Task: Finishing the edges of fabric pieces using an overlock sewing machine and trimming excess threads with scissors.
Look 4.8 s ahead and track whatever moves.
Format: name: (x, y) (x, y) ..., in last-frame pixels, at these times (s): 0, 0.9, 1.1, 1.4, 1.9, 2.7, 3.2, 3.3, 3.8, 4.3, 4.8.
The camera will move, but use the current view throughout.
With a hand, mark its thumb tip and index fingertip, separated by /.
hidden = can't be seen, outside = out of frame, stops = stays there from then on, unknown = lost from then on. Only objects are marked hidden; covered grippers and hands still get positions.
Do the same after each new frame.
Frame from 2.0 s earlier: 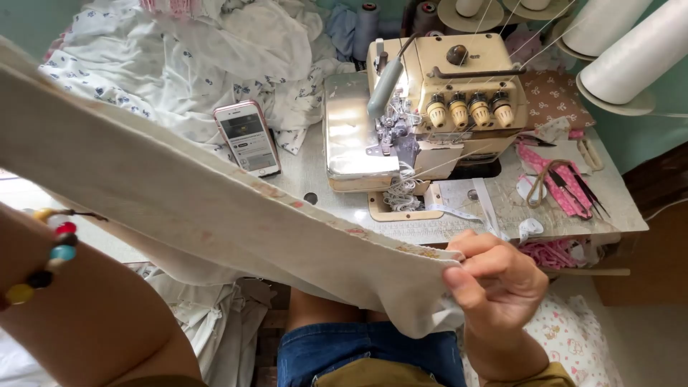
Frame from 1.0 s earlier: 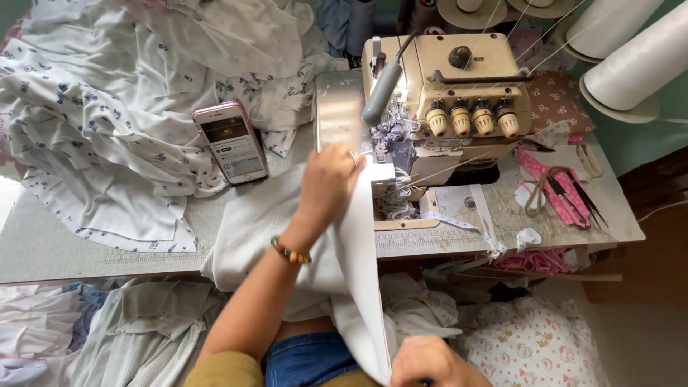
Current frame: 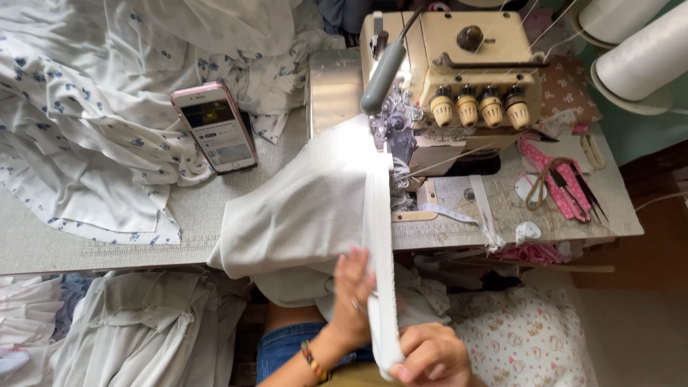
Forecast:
white ribbed garment with floral print: (323, 215) (320, 181) (310, 173) (282, 182) (396, 220) (365, 327) (337, 338) (349, 337) (424, 327) (365, 341) (361, 327)
left hand: (380, 302)/(372, 271) (301, 137)/(306, 147) (298, 115)/(301, 126) (244, 152)/(262, 131) (413, 259)/(399, 258) (322, 338)/(290, 341) (368, 318)/(377, 318) (365, 307)/(369, 314) (311, 276)/(330, 258) (325, 291)/(333, 292) (291, 296)/(301, 285)
right hand: (403, 377)/(408, 374) (386, 202)/(387, 189) (381, 170)/(380, 158) (355, 199)/(357, 179) (428, 184)/(414, 182) (438, 329)/(405, 294) (399, 315)/(391, 298) (415, 308)/(409, 298) (639, 370)/(627, 381) (363, 318)/(366, 312) outside

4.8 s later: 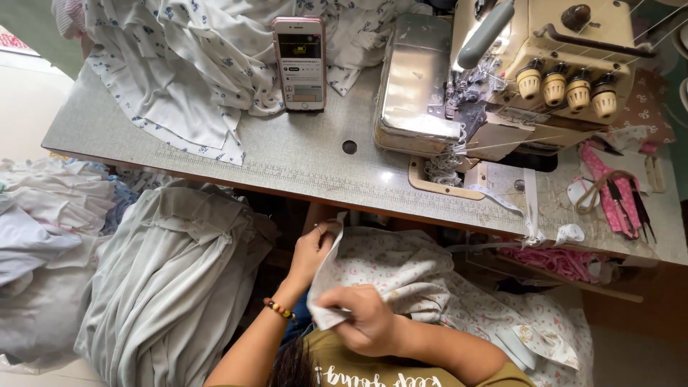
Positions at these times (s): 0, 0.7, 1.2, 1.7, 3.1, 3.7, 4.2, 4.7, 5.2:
white ribbed garment with floral print: (398, 274) (391, 267) (384, 266) (385, 262) (376, 82) (321, 74) (348, 98) (397, 194) (409, 202)
left hand: (330, 239)/(340, 232) (336, 239)/(339, 228) (376, 220)/(380, 223) (382, 212)/(389, 208) unknown
right hand: (326, 316)/(317, 309) (319, 290)/(307, 289) (374, 225)/(381, 221) (388, 220)/(394, 217) (406, 244)/(411, 175) (451, 197)/(452, 203) (427, 217)/(444, 219) (397, 303)/(396, 302) (409, 307)/(405, 307)

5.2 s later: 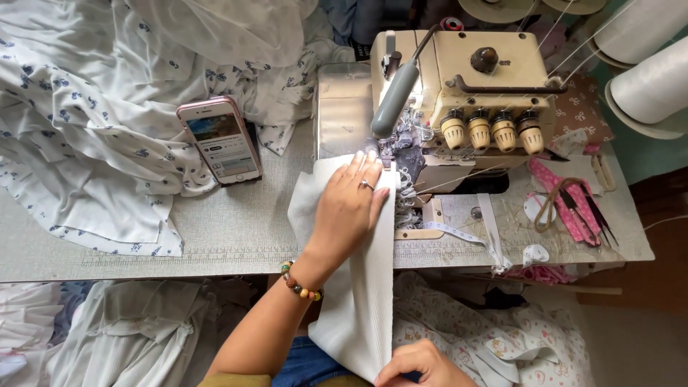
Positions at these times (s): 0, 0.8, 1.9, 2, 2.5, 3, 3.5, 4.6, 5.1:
white ribbed garment with floral print: (360, 269) (347, 194) (350, 210) (350, 216) (351, 254) (341, 259) (329, 274) (320, 185) (323, 200)
left hand: (387, 190)/(380, 163) (365, 83)/(368, 63) (315, 270)/(315, 262) (318, 282)/(323, 266) (313, 310)/(317, 276) (253, 280)/(272, 274) (229, 276)/(230, 241) (310, 118)/(280, 49) (380, 321)/(374, 285)
right hand: (381, 385)/(377, 385) (381, 254)/(376, 248) (371, 304)/(381, 306) (382, 312)/(389, 316) (405, 357)/(412, 362) (404, 360)/(417, 343) outside (394, 217)/(398, 198) (389, 270)/(401, 264)

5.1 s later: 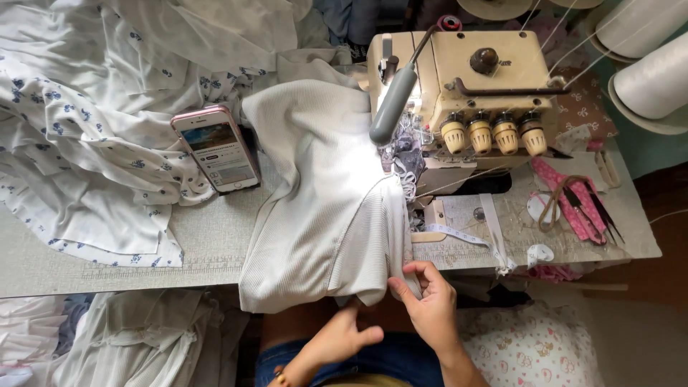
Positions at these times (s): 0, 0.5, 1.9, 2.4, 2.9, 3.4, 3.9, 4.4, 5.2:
white ribbed garment with floral print: (323, 210) (332, 232) (322, 224) (315, 224) (314, 221) (331, 219) (321, 212) (318, 203) (321, 215)
left hand: (384, 333)/(377, 294) (331, 317)/(352, 283) (245, 271)/(239, 236) (251, 265)/(242, 238) (241, 255)/(231, 234) (280, 272)/(271, 244) (258, 221)/(255, 197) (261, 202)/(230, 193) (275, 307)/(282, 310)
right hand: (392, 281)/(404, 273) (392, 294)/(398, 276) (407, 299)/(419, 281) (378, 264)/(375, 258) (384, 273)/(395, 271) (417, 274)/(420, 269) (391, 266)/(391, 272) (381, 250)/(383, 243) (385, 312)/(391, 313)

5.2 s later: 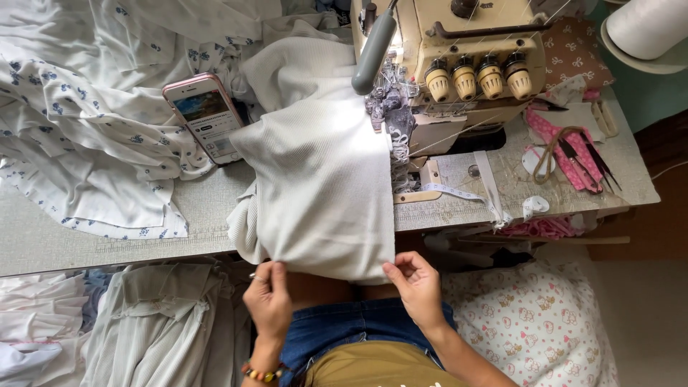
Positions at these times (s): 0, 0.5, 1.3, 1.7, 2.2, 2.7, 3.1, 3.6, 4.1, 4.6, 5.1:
white ribbed garment with floral print: (317, 177) (320, 186) (320, 188) (316, 169) (314, 162) (320, 171) (326, 180) (326, 187) (326, 190) (325, 195) (326, 202)
left hand: (278, 266)/(286, 269) (269, 266)/(279, 260) (258, 240)/(259, 212) (250, 182)/(257, 165) (270, 151)/(238, 119) (289, 258)/(294, 244) (296, 259)/(316, 246) (298, 266)/(307, 257) (283, 264)/(287, 245) (283, 271)/(277, 259) (291, 296)/(285, 273)
right hand: (385, 268)/(391, 268) (389, 278)/(397, 283) (392, 290)/(393, 293) (385, 228)/(384, 225) (376, 195)/(383, 184) (373, 282)/(386, 266) (379, 285)/(390, 270) (379, 282)/(388, 276) (392, 308)/(399, 314) (387, 307)/(393, 305) (393, 327)/(391, 319)

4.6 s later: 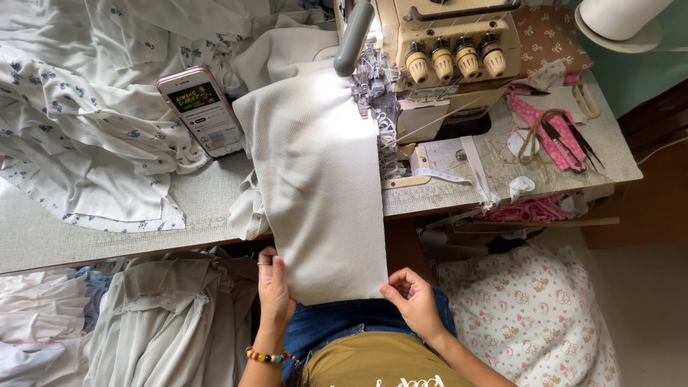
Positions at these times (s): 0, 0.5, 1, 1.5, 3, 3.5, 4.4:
white ribbed garment with floral print: (317, 183) (317, 186) (312, 143) (289, 103) (316, 140) (316, 156) (311, 150)
left hand: (279, 258)/(273, 248) (285, 276)/(279, 253) (282, 183)/(269, 149) (352, 124)/(341, 99) (318, 146)/(313, 140) (310, 175)/(312, 167) (316, 202)/(319, 189)
right hand: (381, 288)/(387, 287) (386, 306)/(384, 297) (374, 221)/(371, 212) (367, 130)/(362, 119) (403, 123)/(401, 114) (398, 209)/(395, 191) (570, 143)/(573, 141)

